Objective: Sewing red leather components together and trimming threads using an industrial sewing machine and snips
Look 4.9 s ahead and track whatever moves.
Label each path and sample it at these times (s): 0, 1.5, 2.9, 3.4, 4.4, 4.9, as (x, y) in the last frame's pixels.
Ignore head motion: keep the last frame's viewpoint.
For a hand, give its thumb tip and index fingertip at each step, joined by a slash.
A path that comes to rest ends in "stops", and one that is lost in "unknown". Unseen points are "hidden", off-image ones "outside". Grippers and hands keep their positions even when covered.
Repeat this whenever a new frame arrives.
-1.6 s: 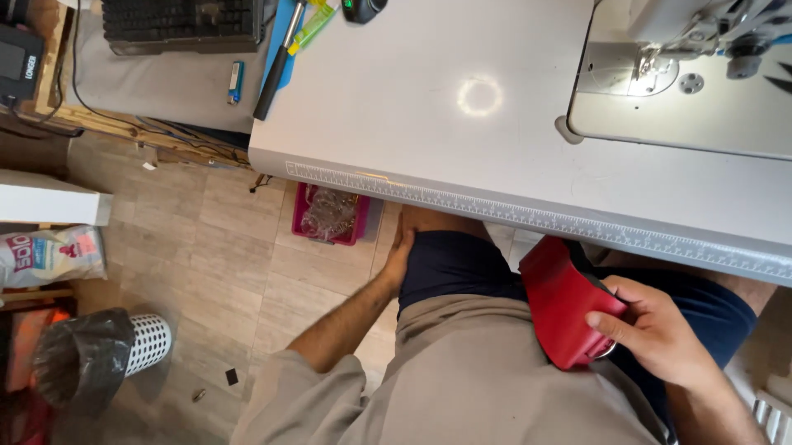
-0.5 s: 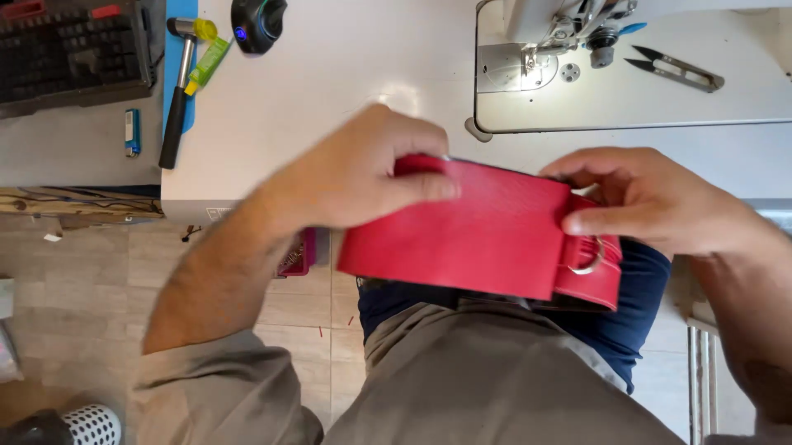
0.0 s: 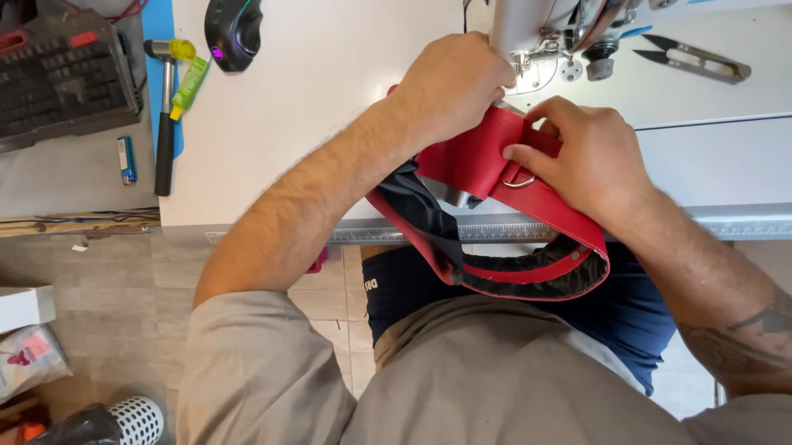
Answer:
red leather bag piece with D-rings: (476, 161) (501, 177) (502, 143) (517, 160) (504, 147) (506, 147)
left hand: (482, 91)/(485, 93) (489, 117)/(504, 109) (483, 103)/(487, 92) (479, 176)/(527, 120) (505, 187)/(519, 108) (504, 190)/(497, 97)
right hand: (510, 152)/(532, 125) (561, 88)/(572, 94) (558, 158)/(555, 142) (584, 144)/(563, 111) (537, 181)/(526, 126) (548, 185)/(528, 135)

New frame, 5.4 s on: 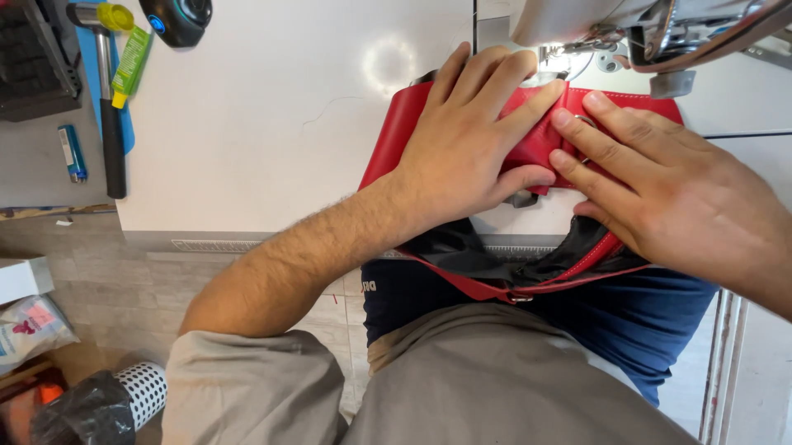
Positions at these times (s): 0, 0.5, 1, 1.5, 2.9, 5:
red leather bag piece with D-rings: (538, 142) (541, 130) (539, 118) (539, 112) (532, 120) (571, 122)
left hand: (555, 176)/(550, 87) (550, 166)/(538, 73) (548, 155)/(533, 65) (545, 152)/(532, 61) (522, 179)/(531, 52) (578, 136)/(560, 93)
right hand: (579, 199)/(558, 151) (619, 140)/(587, 115) (601, 152)/(583, 107) (601, 144)/(580, 101) (609, 161)/(586, 138) (647, 94)/(592, 99)

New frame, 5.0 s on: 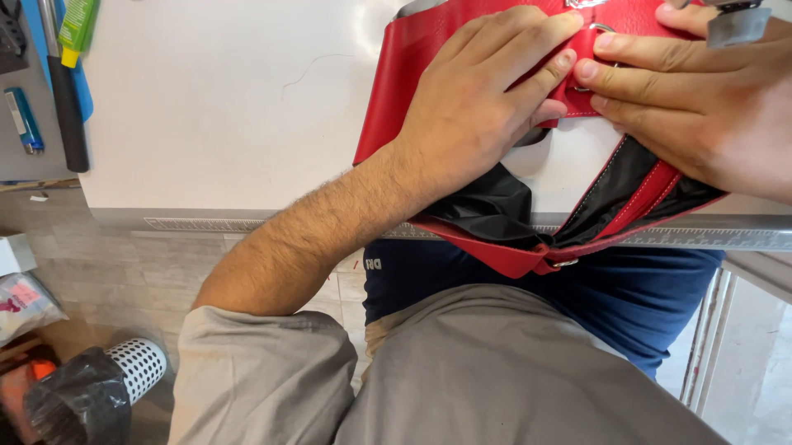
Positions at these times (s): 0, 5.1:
red leather bag piece with D-rings: (572, 89) (576, 60)
right hand: (657, 57)/(595, 63) (691, 132)/(736, 72)

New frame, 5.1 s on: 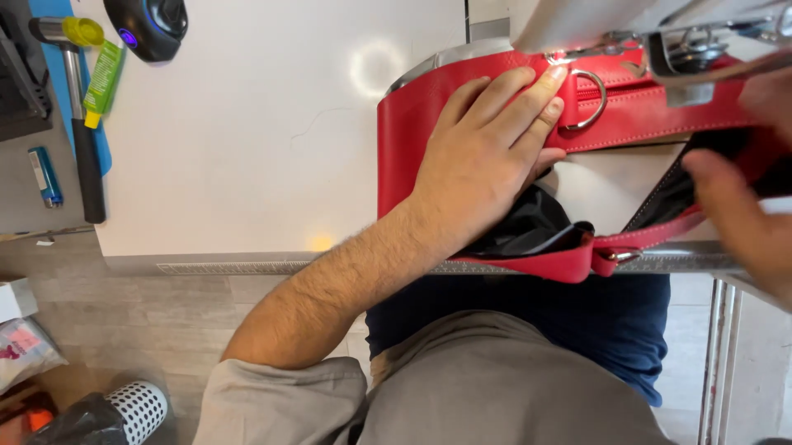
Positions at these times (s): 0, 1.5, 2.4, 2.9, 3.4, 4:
red leather bag piece with D-rings: (572, 111) (577, 107) (579, 102) (581, 112) (567, 129) (555, 126)
left hand: (571, 152)/(552, 106) (572, 146)/(559, 96) (572, 141)/(561, 92) (574, 147)/(562, 99) (570, 150)/(563, 99) (571, 145)/(550, 98)
right hand: (683, 173)/(718, 122) (602, 146)/(643, 78) (595, 134)/(648, 69) (601, 131)/(648, 72) (575, 141)/(575, 137) (565, 139)/(576, 142)

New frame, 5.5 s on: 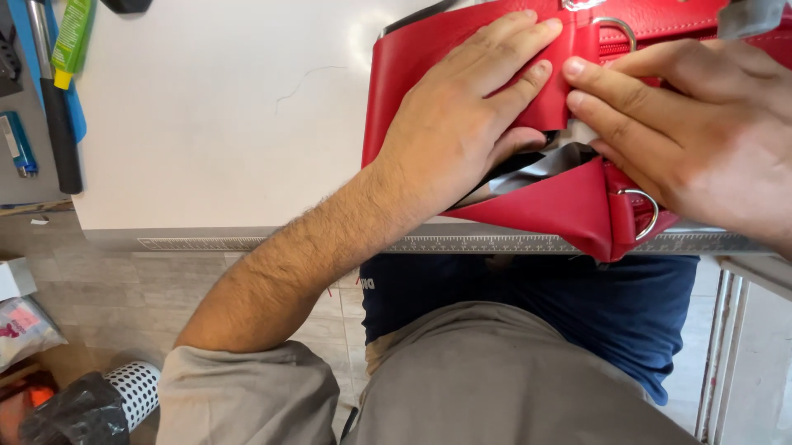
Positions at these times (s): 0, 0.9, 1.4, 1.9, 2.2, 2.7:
red leather bag piece with D-rings: (552, 101) (567, 94) (564, 102) (566, 98) (565, 96) (572, 88)
left hand: (558, 138)/(552, 61) (570, 103)/(558, 69) (568, 106)/(565, 74) (568, 95)/(564, 69) (570, 92)/(563, 66) (572, 83)/(568, 51)
right hand: (591, 134)/(575, 87) (585, 128)/(589, 84) (591, 128)/(585, 93) (597, 121)/(584, 83) (596, 106)/(584, 79) (606, 101)/(591, 65)

